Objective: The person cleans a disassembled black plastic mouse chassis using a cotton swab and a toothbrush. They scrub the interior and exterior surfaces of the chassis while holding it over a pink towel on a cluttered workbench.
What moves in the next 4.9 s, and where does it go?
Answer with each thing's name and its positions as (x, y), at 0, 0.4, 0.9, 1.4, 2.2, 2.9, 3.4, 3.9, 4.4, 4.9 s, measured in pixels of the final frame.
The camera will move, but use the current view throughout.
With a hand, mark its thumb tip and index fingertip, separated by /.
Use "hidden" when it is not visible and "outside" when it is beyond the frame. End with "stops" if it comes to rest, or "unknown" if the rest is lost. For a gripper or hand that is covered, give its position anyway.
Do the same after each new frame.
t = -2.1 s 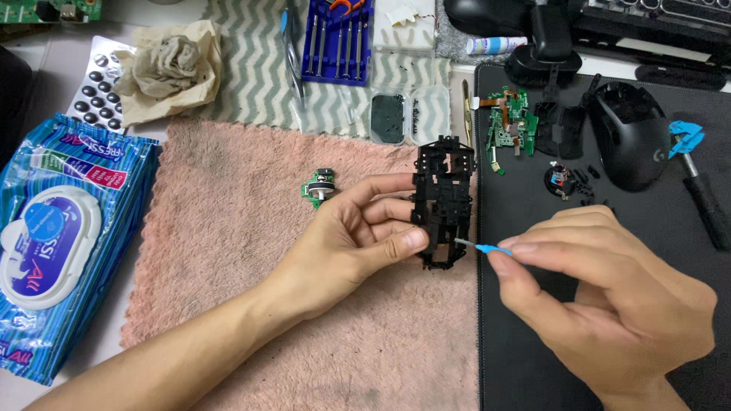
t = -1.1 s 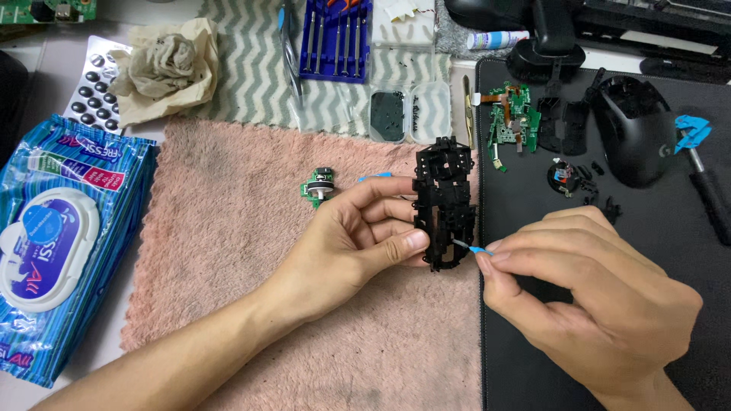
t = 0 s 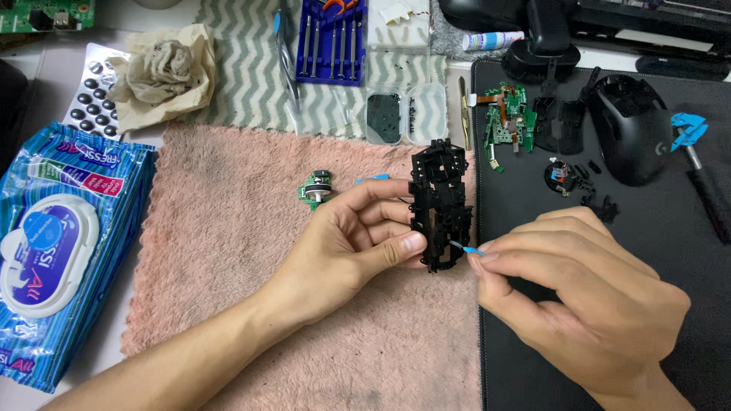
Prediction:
small blue interdental brush: (472, 250) (464, 249) (477, 261) (471, 251) (470, 246) (474, 251) (509, 240) (495, 247) (491, 246) (474, 241)
left hand: (416, 245)/(419, 195) (415, 244)/(419, 196) (411, 235)/(417, 194) (413, 239)/(418, 196) (414, 241)/(419, 197) (413, 237)/(420, 197) (410, 230)/(418, 185) stops
right hand: (467, 247)/(482, 261) (461, 254)/(473, 262) (476, 271)/(490, 273) (470, 259)/(475, 268) (468, 264)/(473, 264) (472, 257)/(485, 265) (514, 230)/(539, 238) (498, 237)/(514, 248) (493, 235)/(511, 249) (467, 239)/(488, 245)

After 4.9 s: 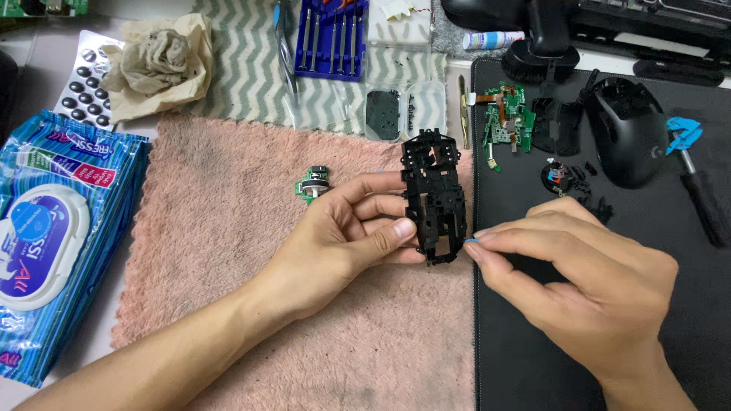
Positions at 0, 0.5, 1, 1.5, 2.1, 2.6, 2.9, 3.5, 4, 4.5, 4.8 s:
black plastic mouse chassis: (434, 198) (431, 194) (433, 195) (431, 193) (429, 189) (428, 190) (429, 191) (428, 205) (434, 215) stops
small blue interdental brush: (471, 240) (471, 255) (447, 253) (499, 238) (477, 252) (459, 250) (450, 247) (457, 243) (458, 257) (466, 254) (578, 174)
left hand: (406, 229)/(417, 186) (406, 229)/(409, 187) (407, 229)/(406, 189) (404, 228)/(410, 187) (402, 222)/(409, 182) (402, 224)/(407, 184) (401, 223)/(408, 183) (398, 216)/(406, 175) (406, 225)/(414, 186) (406, 228)/(412, 187) (405, 221)/(419, 184)
right hand: (463, 238)/(484, 244) (483, 266)/(485, 250) (456, 259)/(461, 254) (521, 228)/(527, 225) (487, 264)/(488, 249) (464, 252)/(469, 252) (454, 250)/(462, 244) (460, 243)/(479, 226) (464, 254)/(472, 253) (484, 243)/(489, 244) (620, 152)/(622, 176)

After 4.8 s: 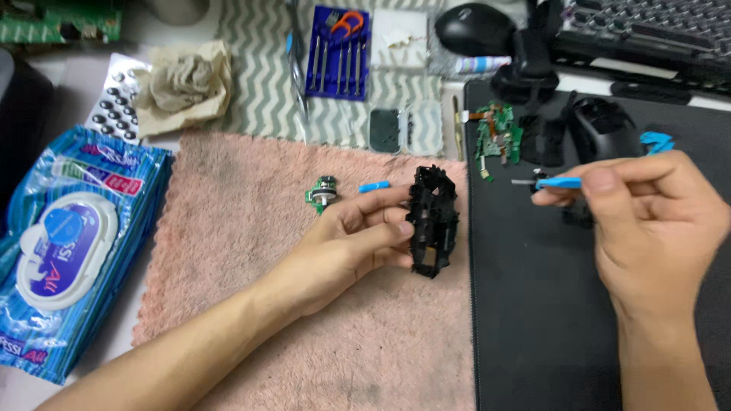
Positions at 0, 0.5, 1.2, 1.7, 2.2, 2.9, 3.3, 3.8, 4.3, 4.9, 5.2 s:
black plastic mouse chassis: (433, 220) (417, 236) (400, 267) (400, 267) (400, 267) (400, 267) (400, 267) (400, 267) (400, 267) (407, 258) (406, 261)
small blue interdental brush: (557, 183) (519, 191) (458, 234) (465, 230) (458, 232) (484, 199) (460, 216) (451, 228) (460, 240) (471, 164) (481, 55)
small blue brush cap: (373, 186) (373, 186) hidden hidden hidden (372, 186) (402, 203) (418, 225) (443, 238) (453, 166) (472, 37)
left hand: (406, 226)/(418, 194) (408, 225)/(424, 222) (473, 262)/(465, 255) (470, 257)/(468, 257) (454, 278)/(456, 245) (377, 209)/(376, 186) (411, 222)/(405, 210) (432, 245)/(428, 233) (438, 264)/(447, 253) (429, 310)/(443, 197) (384, 371)/(439, 217)
right hand: (592, 163)/(595, 184) (550, 202)/(562, 186) (485, 247)/(488, 239) (488, 245)/(499, 239) (475, 247)/(489, 238) (491, 220)/(497, 196) (471, 230)/(482, 224) (470, 241)/(481, 243) (471, 261)/(493, 274) (489, 176)/(476, 166) (479, 66)/(486, 53)

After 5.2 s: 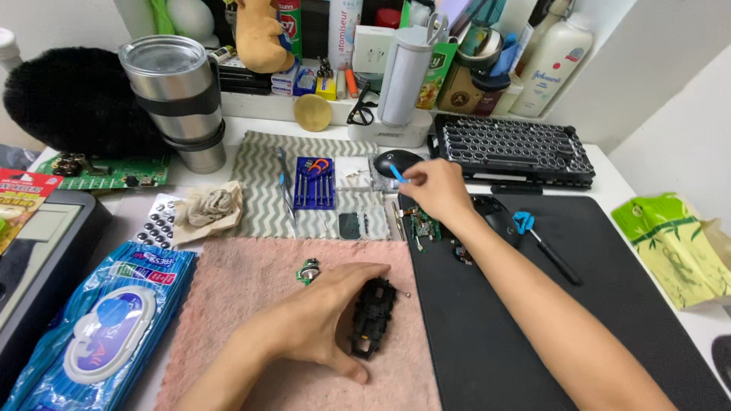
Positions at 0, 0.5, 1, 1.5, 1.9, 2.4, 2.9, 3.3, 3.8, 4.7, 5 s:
black plastic mouse chassis: (372, 317) (373, 307) (377, 337) (384, 346) (384, 346) (384, 346) (384, 346) (397, 339) (367, 296) stops
small blue interdental brush: (401, 179) (386, 182) stops
blue and gray toothbrush: (284, 188) (284, 188) (284, 188) (284, 188) (282, 164) (271, 150) (421, 281) (439, 253) (453, 263) (444, 271) (445, 270)
left hand: (362, 384)/(385, 269) (368, 359)/(381, 259) (401, 390)/(395, 285) (325, 251)/(325, 243) (296, 170)/(274, 179) (272, 152)/(266, 167) (419, 299)/(413, 270) (416, 367)/(390, 315) (386, 313)/(385, 285) (375, 322)/(380, 295) (375, 322)/(381, 294)
right hand: (399, 185)/(402, 178) (389, 182)/(390, 177) (469, 223)/(465, 217) (451, 229)/(449, 225) (450, 236)/(447, 232) (459, 232)/(458, 229) (421, 290)/(414, 270) (437, 260)/(427, 248) (444, 267)/(442, 261) (434, 272)/(436, 273) (437, 266)/(438, 267)

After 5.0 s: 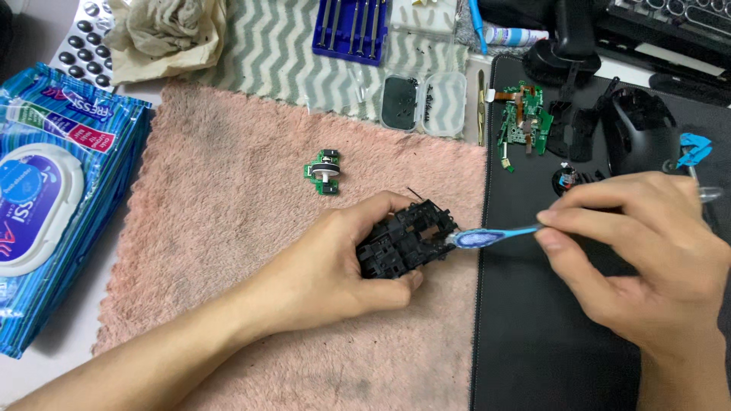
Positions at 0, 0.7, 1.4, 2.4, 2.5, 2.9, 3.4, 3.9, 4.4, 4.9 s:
black plastic mouse chassis: (405, 241) (403, 238) (403, 238) (389, 239) stops
blue and gray toothbrush: (554, 227) (522, 236) (537, 231) (551, 227) (544, 227) (524, 226) (520, 233) (520, 229) (497, 246) (513, 226)
left hand: (412, 286)/(431, 240) (412, 282)/(429, 230) (409, 283)/(426, 230) (444, 302)/(440, 229) (457, 320)/(450, 251) (436, 245)/(432, 245) (424, 238)/(429, 239) (438, 249)/(445, 234) (436, 248)/(437, 250) (423, 238)/(434, 257)
right hand: (542, 218)/(546, 223) (506, 238)/(511, 239) (519, 226)/(531, 222) (543, 222)/(535, 216) (535, 222)/(535, 217) (515, 224)/(517, 223) (516, 234)/(521, 226) (514, 235)/(525, 223) (487, 247)/(504, 255) (511, 236)/(524, 242)

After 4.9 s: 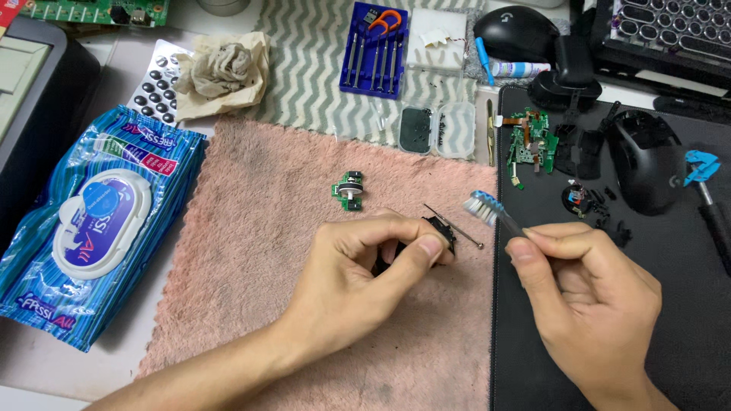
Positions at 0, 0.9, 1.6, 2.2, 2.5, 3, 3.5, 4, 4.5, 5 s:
blue and gray toothbrush: (521, 234) (527, 222) (536, 245) (538, 251) (537, 250) (536, 250) (541, 246) (555, 235) (535, 225) (554, 237)
left hand: (438, 242)/(448, 258) (277, 129)/(277, 128) (474, 245)/(480, 226) (496, 248)/(482, 207) (487, 244)/(475, 217) (489, 245)/(473, 214) (484, 240)/(468, 214) (368, 173)/(374, 148) (215, 80)/(194, 47) (325, 181)/(312, 172)
right hand: (521, 244)/(533, 249) (528, 227)/(536, 227) (538, 255)/(545, 262) (533, 263)/(548, 267) (533, 260)/(543, 266) (532, 260)/(544, 267) (535, 255)/(549, 261) (542, 236)/(558, 240) (523, 230)/(541, 235) (540, 228)/(551, 224)

